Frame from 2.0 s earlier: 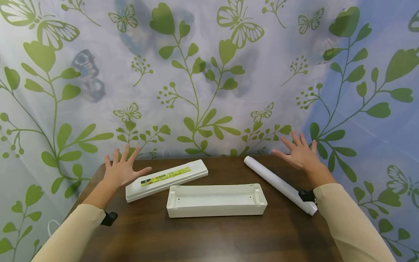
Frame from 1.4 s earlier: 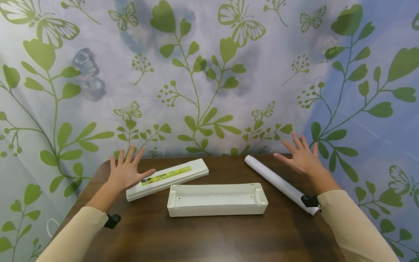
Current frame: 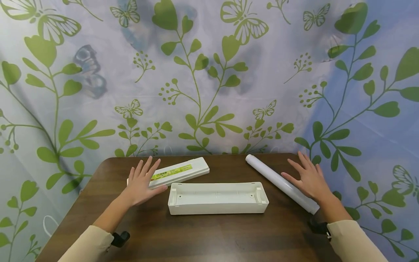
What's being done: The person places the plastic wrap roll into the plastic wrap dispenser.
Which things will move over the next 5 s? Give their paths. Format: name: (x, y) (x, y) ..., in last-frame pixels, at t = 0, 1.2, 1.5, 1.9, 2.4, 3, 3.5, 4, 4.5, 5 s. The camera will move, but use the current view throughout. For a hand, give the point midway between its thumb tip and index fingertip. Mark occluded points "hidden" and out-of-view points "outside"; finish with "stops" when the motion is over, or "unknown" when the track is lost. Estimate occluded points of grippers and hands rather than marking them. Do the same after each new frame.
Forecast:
left hand: (165, 174) (176, 187) (177, 191) (177, 194) (178, 194) (178, 194) (178, 194) (178, 194) (176, 192) (176, 191)
right hand: (290, 168) (291, 182) (290, 186) (289, 187) stops

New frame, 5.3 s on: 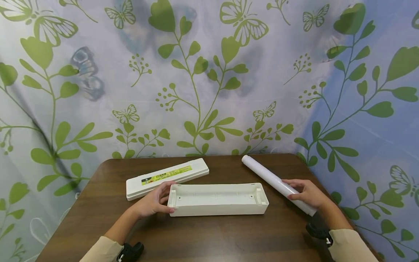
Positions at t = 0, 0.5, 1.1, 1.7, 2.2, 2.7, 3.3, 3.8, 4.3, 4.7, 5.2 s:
white plastic wrap roll: (278, 185) (275, 182) (271, 176) (264, 175) (257, 176) (250, 178) (244, 179) (239, 179) (234, 181) (229, 184) (226, 188)
right hand: (288, 190) (287, 188) (283, 183) (276, 182) (271, 182) (265, 183) (260, 184) (256, 185) (251, 187) (248, 188) (245, 191)

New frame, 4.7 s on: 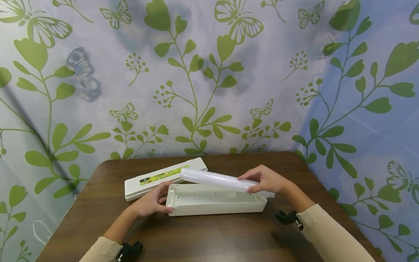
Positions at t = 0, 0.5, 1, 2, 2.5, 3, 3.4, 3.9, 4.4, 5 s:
white plastic wrap roll: (227, 183) (224, 187) (220, 191) (217, 194) stops
right hand: (246, 186) (243, 189) (240, 192) (235, 194) (235, 196) (236, 197) (236, 197) (236, 197) (238, 194) (245, 190)

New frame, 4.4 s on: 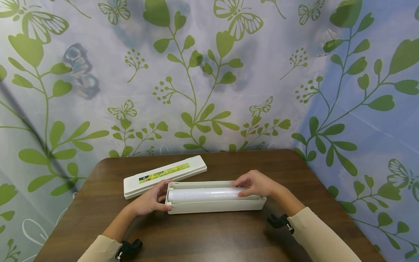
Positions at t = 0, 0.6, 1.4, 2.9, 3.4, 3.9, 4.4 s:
right hand: (238, 192) (245, 187) (259, 184) (262, 190) stops

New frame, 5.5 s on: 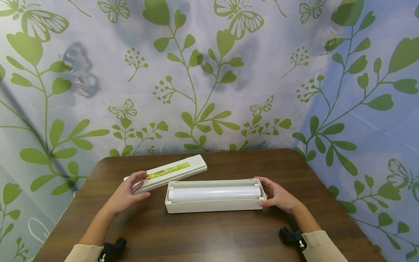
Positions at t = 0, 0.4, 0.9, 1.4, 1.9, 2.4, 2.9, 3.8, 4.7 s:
left hand: (150, 184) (143, 182) (138, 184) (138, 185) (140, 184) (137, 185) (137, 186) (137, 186) (137, 190)

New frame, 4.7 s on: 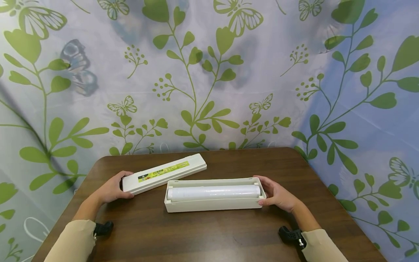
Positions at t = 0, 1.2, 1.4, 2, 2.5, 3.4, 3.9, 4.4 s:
white dispenser lid with yellow-green label: (164, 173) (165, 174) (165, 173) (168, 169) (172, 167) (186, 171) (193, 174) (200, 178)
left hand: (136, 185) (137, 186) (137, 186) (138, 183) (141, 181) (152, 182) (156, 184) (162, 186)
right hand: (259, 190) (259, 190) (259, 190) (259, 190) (260, 185) (254, 173) stops

